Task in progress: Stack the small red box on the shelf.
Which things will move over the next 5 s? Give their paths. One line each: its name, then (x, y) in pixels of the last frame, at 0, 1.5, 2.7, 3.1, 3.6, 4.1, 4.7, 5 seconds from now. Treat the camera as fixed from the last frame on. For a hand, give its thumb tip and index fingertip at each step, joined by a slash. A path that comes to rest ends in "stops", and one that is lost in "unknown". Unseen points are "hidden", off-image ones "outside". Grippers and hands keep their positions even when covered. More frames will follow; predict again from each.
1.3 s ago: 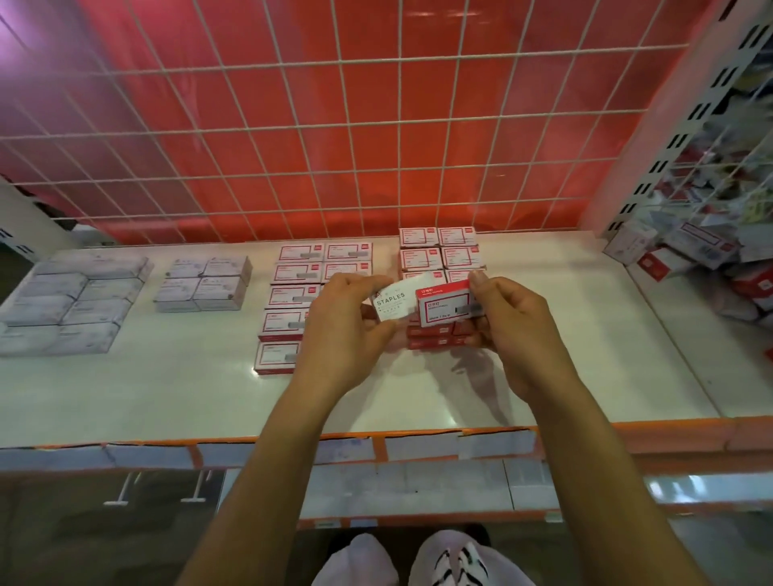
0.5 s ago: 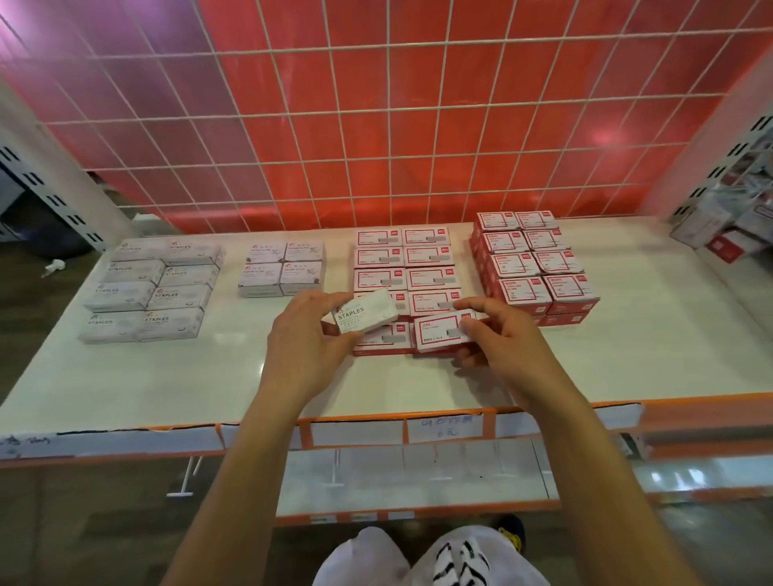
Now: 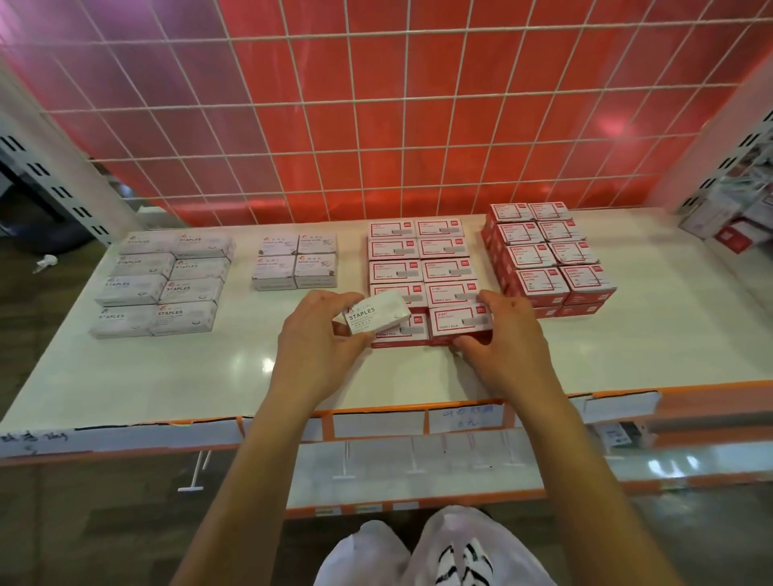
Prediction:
white staples box: (377, 313) (290, 327) (186, 264) (186, 264) (184, 263) (200, 262) stops
left hand: (374, 329)/(366, 290) (277, 342)/(273, 304) (137, 299)/(123, 263) (144, 293)/(122, 257) (145, 294)/(126, 263) (197, 261)/(181, 227) (412, 250)/(424, 218) (573, 244)/(580, 213)
right hand: (455, 333)/(478, 288) (320, 333)/(320, 295) (201, 273)/(213, 263) (202, 269)/(209, 247) (198, 269)/(205, 252) (219, 262)/(226, 237) (430, 274)/(433, 236) (585, 263)/(588, 231)

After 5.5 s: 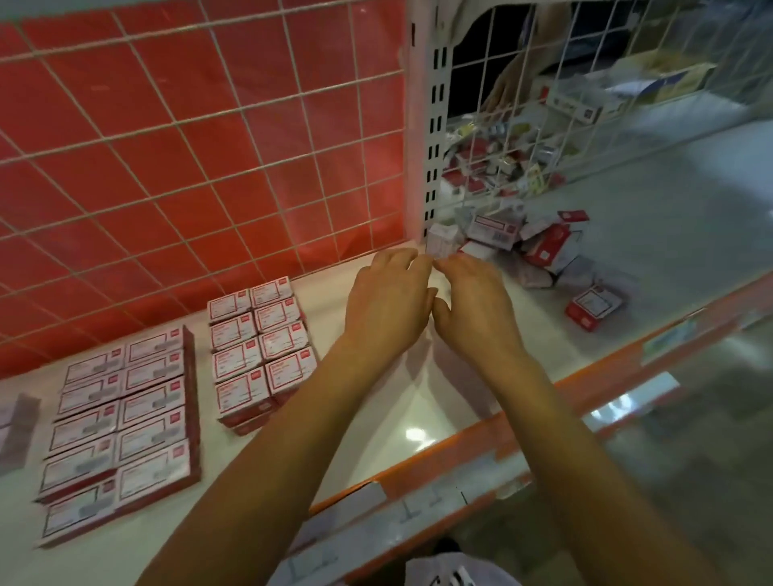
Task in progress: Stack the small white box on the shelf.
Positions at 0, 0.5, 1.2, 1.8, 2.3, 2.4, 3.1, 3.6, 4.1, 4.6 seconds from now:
small white paper clip box: (442, 239) (440, 242) (437, 246) (386, 268) (248, 334) (211, 349) (148, 424) (124, 436) (26, 484) outside
flat red and white staples box: (493, 231) (491, 224) (488, 237) (443, 263) (305, 323) (269, 341) (198, 418) (191, 409) (119, 450) (66, 503)
left hand: (430, 285)/(427, 248) (434, 251)/(453, 226) (428, 254)/(425, 236) (395, 292)/(377, 259) (261, 368)/(238, 317) (222, 383)/(198, 332) (155, 463)/(131, 412) (132, 472)/(103, 421) (35, 524)/(3, 472) outside
right hand: (442, 299)/(433, 266) (501, 259)/(506, 224) (504, 264)/(499, 234) (457, 276)/(442, 242) (324, 331)/(312, 289) (297, 342)/(283, 314) (238, 393)/(218, 394) (207, 433)/(211, 387) (139, 467)/(137, 407) (70, 516)/(85, 448)

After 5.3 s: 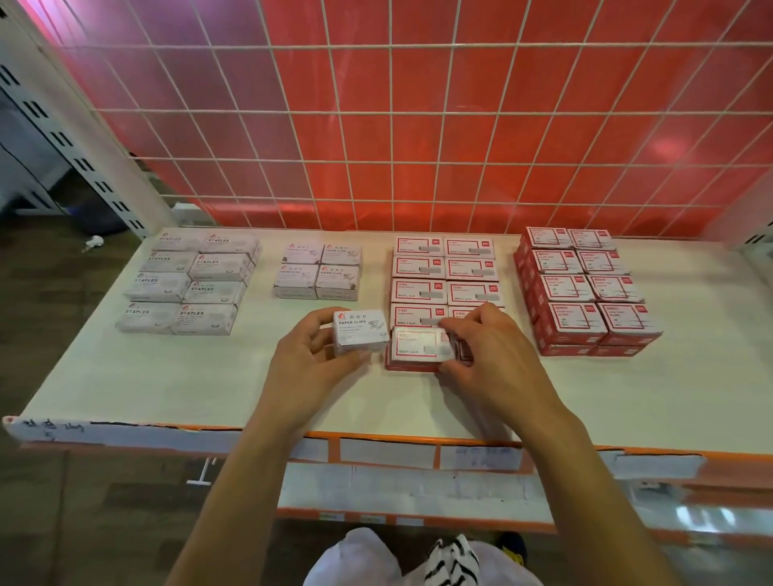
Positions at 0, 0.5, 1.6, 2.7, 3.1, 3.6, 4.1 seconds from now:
small white paper clip box: (360, 329) (361, 327) (328, 315) (332, 303) (340, 306) stops
left hand: (368, 355)/(353, 313) (369, 354)/(354, 310) (312, 332)/(317, 300) (314, 310)/(313, 297) (341, 292)/(338, 263) (507, 300)/(511, 269) (722, 296)/(722, 262)
right hand: (432, 353)/(435, 305) (430, 351)/(436, 309) (339, 322)/(340, 296) (338, 309)/(350, 283) (362, 303)/(362, 264) (528, 308)/(527, 261) (734, 307)/(739, 260)

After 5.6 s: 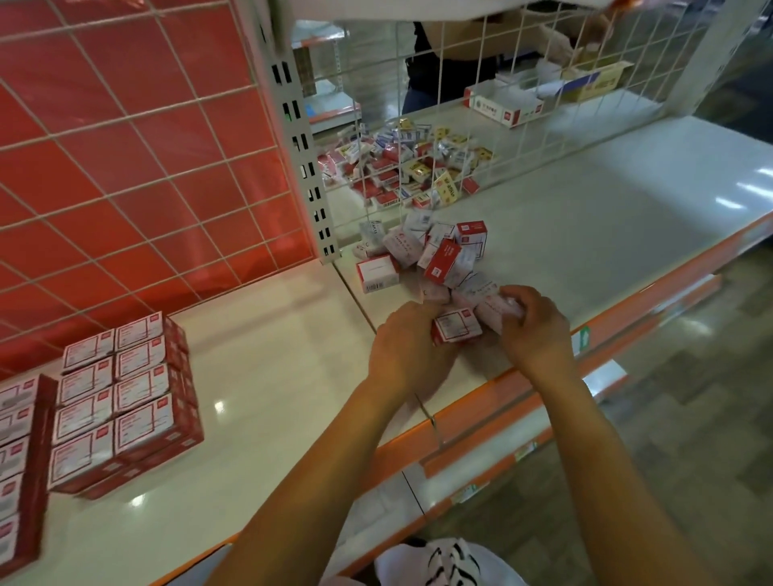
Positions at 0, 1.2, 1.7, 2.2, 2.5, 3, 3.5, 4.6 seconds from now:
small red box with white label: (457, 326) outside outside outside (37, 555) (38, 550) (58, 538) hidden
small white paper clip box: (498, 311) (105, 471) (4, 580) (125, 497) (138, 476) (133, 484) (134, 502) outside
left hand: (461, 336)/(455, 311) (39, 541)/(21, 470) outside (66, 566)/(66, 510) (90, 524)/(78, 490) (106, 514)/(42, 490) (116, 509)/(49, 485) outside
right hand: (514, 311)/(505, 287) (126, 494)/(107, 435) outside/(3, 550) (148, 525)/(124, 470) (157, 503)/(138, 446) (155, 508)/(131, 456) (161, 521)/(127, 471) outside

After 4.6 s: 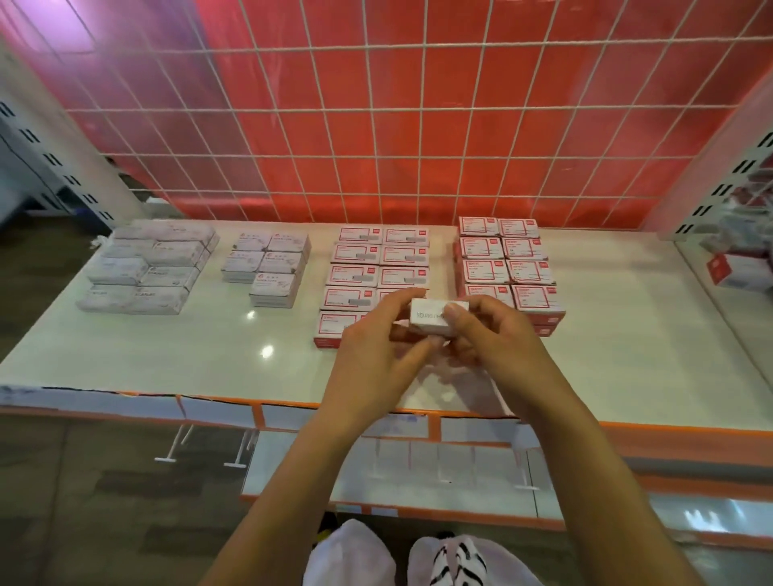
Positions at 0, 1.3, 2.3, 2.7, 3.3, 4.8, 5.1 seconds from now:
small white paper clip box: (437, 315) (212, 303) (231, 284) stops
left hand: (440, 336)/(430, 287) (214, 322)/(211, 285) (228, 293)/(233, 271) (222, 279)/(221, 252) (407, 314)/(403, 281) outside outside
right hand: (445, 304)/(439, 307) (237, 324)/(246, 283) (265, 290)/(276, 258) (260, 289)/(272, 261) (428, 330)/(446, 294) outside outside

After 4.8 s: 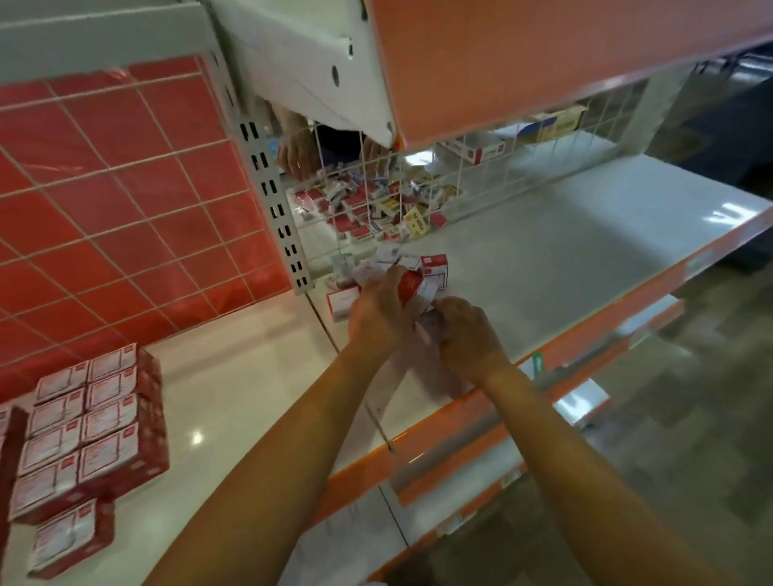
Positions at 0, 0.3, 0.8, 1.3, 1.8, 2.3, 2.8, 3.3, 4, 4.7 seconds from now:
small red box with white label: (409, 286) (423, 296) (416, 321) (185, 417) outside hidden outside outside outside outside
small white paper clip box: (430, 324) (437, 333) (447, 341) (318, 357) outside outside outside outside outside outside
left hand: (422, 290)/(407, 271) (432, 299)/(413, 286) (440, 321)/(397, 300) (260, 392)/(200, 370) outside outside outside outside outside outside
right hand: (439, 339)/(432, 316) (446, 339)/(437, 324) (458, 357)/(446, 334) (315, 374)/(308, 334) outside outside outside outside outside outside

